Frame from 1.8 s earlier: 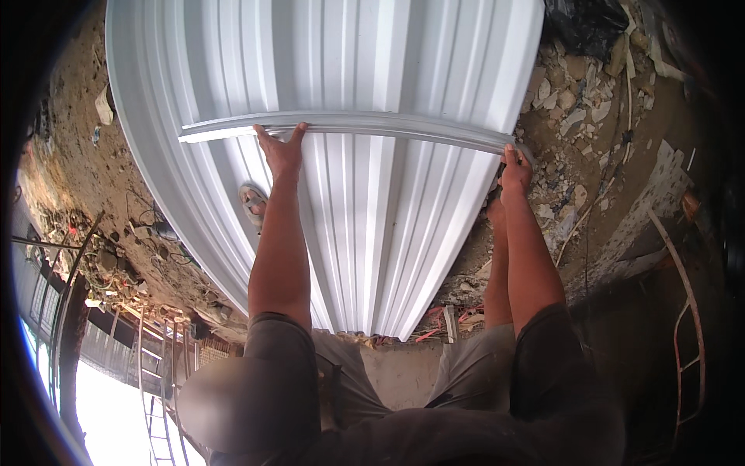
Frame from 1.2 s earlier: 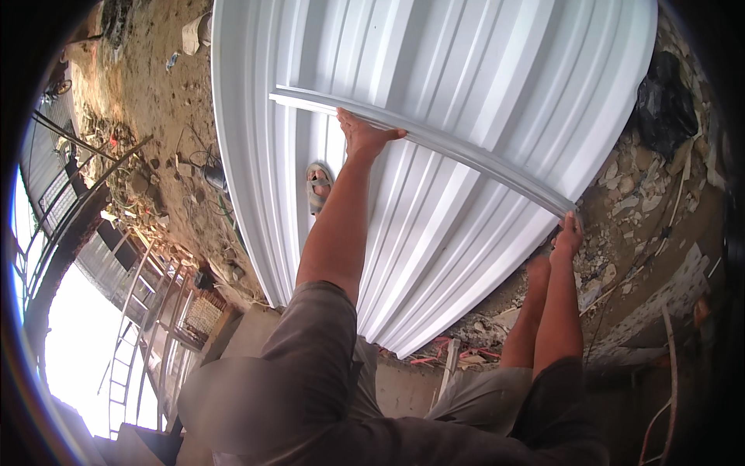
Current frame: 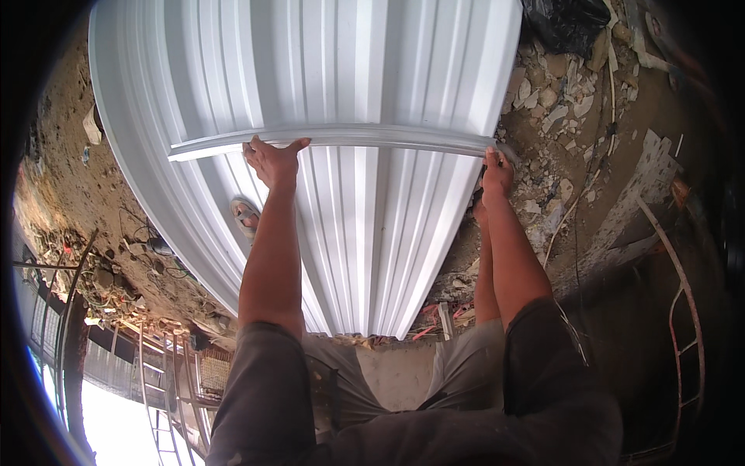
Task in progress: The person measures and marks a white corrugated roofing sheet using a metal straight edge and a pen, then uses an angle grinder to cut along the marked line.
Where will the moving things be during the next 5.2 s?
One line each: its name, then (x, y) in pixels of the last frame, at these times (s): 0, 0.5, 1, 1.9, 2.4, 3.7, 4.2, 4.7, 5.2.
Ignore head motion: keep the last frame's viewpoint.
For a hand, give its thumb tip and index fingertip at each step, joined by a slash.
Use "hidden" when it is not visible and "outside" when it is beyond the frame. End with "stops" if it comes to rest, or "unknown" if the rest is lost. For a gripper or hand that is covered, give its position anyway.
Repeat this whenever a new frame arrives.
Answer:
long metal straight edge: (333, 136) (338, 134) (335, 136) (316, 132) hidden (315, 134) (326, 132) stops
black marking pen: hidden hidden hidden (399, 131) (399, 113) (398, 124) (406, 129) (512, 147) (505, 147)
left hand: (306, 143)/(252, 140) (323, 140)/(267, 130) (326, 141)/(271, 131) (331, 138)/(281, 131) unknown
right hand: (489, 146)/(494, 152) (485, 145)/(488, 151) (502, 154)/(493, 154) (405, 121)/(405, 112) (385, 114)/(390, 116) (387, 124)/(388, 122) (396, 127)/(398, 125) (500, 140)/(501, 139) (493, 139)/(494, 139)

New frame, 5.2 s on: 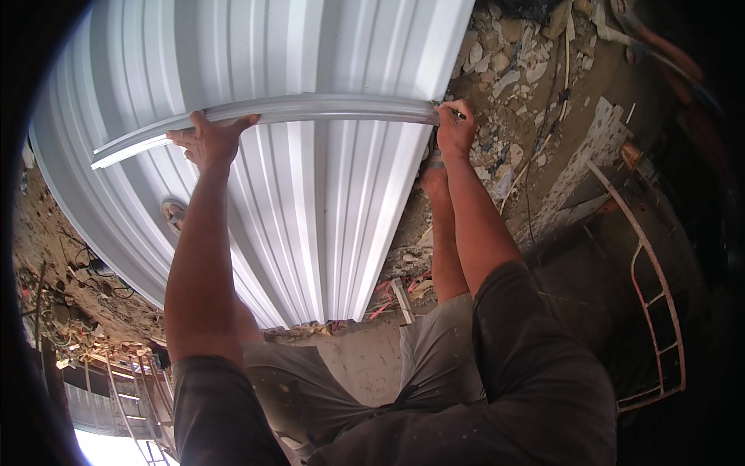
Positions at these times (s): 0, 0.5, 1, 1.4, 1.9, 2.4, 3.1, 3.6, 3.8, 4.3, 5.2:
long metal straight edge: (258, 111) (258, 111) (257, 113) (241, 116) (229, 111) (222, 112) (230, 111) (232, 118) (231, 116) (229, 118) (218, 120)
black marking pen: (455, 113) (454, 113) (464, 114) (413, 98) (196, 100) (197, 107) (268, 82) (260, 90) (261, 90) (263, 90) (256, 71)
left hand: (254, 119)/(194, 116) (254, 119)/(194, 115) (254, 121)/(196, 120) (259, 120)/(202, 121) (245, 103)/(202, 108) (252, 102)/(199, 105) (259, 113)/(219, 113) (137, 129)/(112, 148) (124, 143)/(106, 165) (133, 139)/(104, 163) (226, 120)/(190, 120)
right hand: (441, 106)/(442, 106) (440, 107)/(440, 107) (454, 108)/(453, 110) (405, 96)/(408, 94) (193, 104)/(194, 99) (193, 110)/(194, 107) (260, 110)/(254, 102) (254, 117)/(250, 106) (254, 117)/(250, 106) (256, 115)/(251, 106) (251, 100)/(244, 89)

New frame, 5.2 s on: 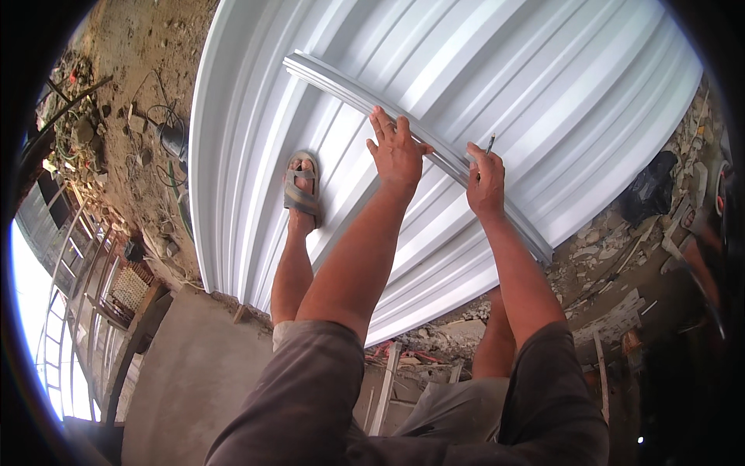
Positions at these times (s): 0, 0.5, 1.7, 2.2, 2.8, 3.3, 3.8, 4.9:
long metal straight edge: (428, 147) (423, 136) hidden (420, 138) (429, 145) (472, 182) (607, 308) (400, 383)
black marking pen: (489, 147) (436, 116) (430, 127) (435, 130) (489, 174) (506, 196) (615, 317) hidden
right hand: (469, 161)/(469, 148) (430, 114)/(436, 114) (425, 123)/(430, 124) (429, 126)/(435, 127) (474, 197)/(486, 189) (500, 226)/(508, 214) (590, 338)/(606, 337) (600, 298)/(611, 280)

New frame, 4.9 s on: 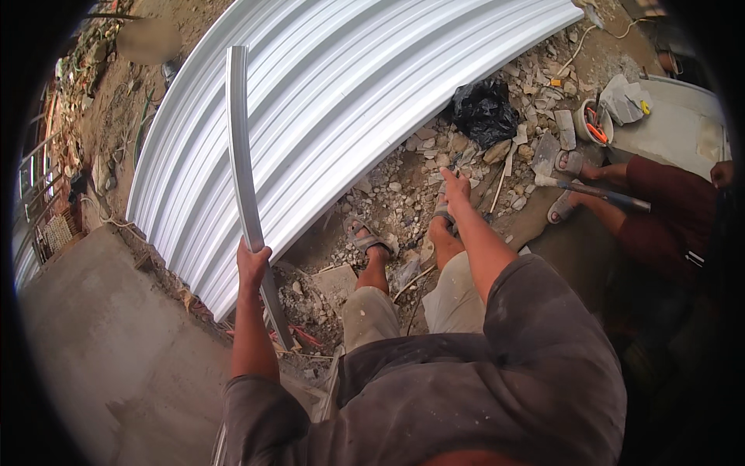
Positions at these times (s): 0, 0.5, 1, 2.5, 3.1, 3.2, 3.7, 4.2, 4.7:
long metal straight edge: (246, 200) (302, 196) (301, 192) (272, 211) (288, 206) (288, 208) (266, 205) (315, 197) (330, 205)
black marking pen: hidden hidden (410, 144) hidden hidden hidden (452, 176) (421, 190) (384, 205)
white corrugated roofing sheet: (305, 99) (328, 100) (325, 101) (298, 117) (317, 115) (317, 110) (337, 65) stops
left hand: (265, 249)/(258, 241) (335, 231)/(326, 227) (327, 216)/(312, 212) (315, 230)/(297, 216) (328, 230)/(311, 220) (326, 232)/(310, 221) (318, 236)/(309, 224) (334, 229)/(329, 223) (341, 235)/(330, 228)
right hand: (442, 169)/(461, 173) (404, 142)/(412, 152) (393, 141)/(401, 148) (409, 124)/(404, 130) (419, 133)/(415, 139) (419, 135)/(415, 139) (452, 166)/(446, 169) (437, 191)/(437, 197) (375, 209)/(381, 200)

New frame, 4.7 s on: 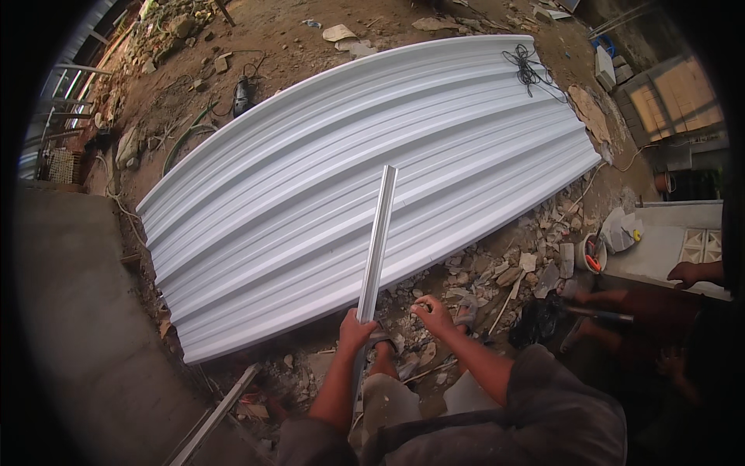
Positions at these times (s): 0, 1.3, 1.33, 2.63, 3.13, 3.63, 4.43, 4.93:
long metal straight edge: (369, 294) (279, 313) (276, 316) (181, 169) (166, 91) (203, 50) (242, 42) (277, 29)
left hand: (374, 323)/(361, 314) (299, 345)/(273, 342) (296, 345)/(270, 341) (185, 188)/(174, 191) (172, 105)/(164, 108) (204, 59)/(197, 62) (234, 49)/(229, 48) (271, 32)/(270, 30)
right hand: (414, 307)/(417, 300) (561, 247)/(562, 243) (561, 246)/(562, 242) (467, 109)/(471, 116) (449, 127)/(455, 134) (425, 122)/(433, 133) (421, 100)/(426, 112) (288, 117)/(294, 136)

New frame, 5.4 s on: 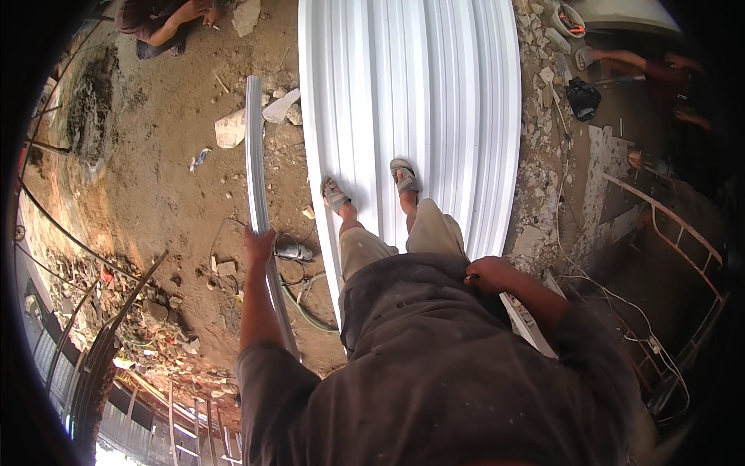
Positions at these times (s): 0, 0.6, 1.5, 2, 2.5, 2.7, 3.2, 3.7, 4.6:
long metal straight edge: (260, 219) (261, 230) (270, 183) (369, 191) (399, 164) (398, 161) (395, 156) (394, 155) (389, 155)
left hand: (273, 230)/(256, 226) (276, 243)/(259, 240) (270, 206)/(258, 188) (358, 202)/(362, 183) (380, 172)/(387, 155) (380, 170)/(386, 152) (381, 163)/(385, 147) (381, 161)/(385, 146) (365, 165)/(348, 153)
right hand: (467, 284)/(472, 280) (466, 282)/(474, 277) (449, 306)/(454, 302) (437, 184)/(441, 194) (442, 156)/(440, 165) (441, 153)/(440, 163) stops

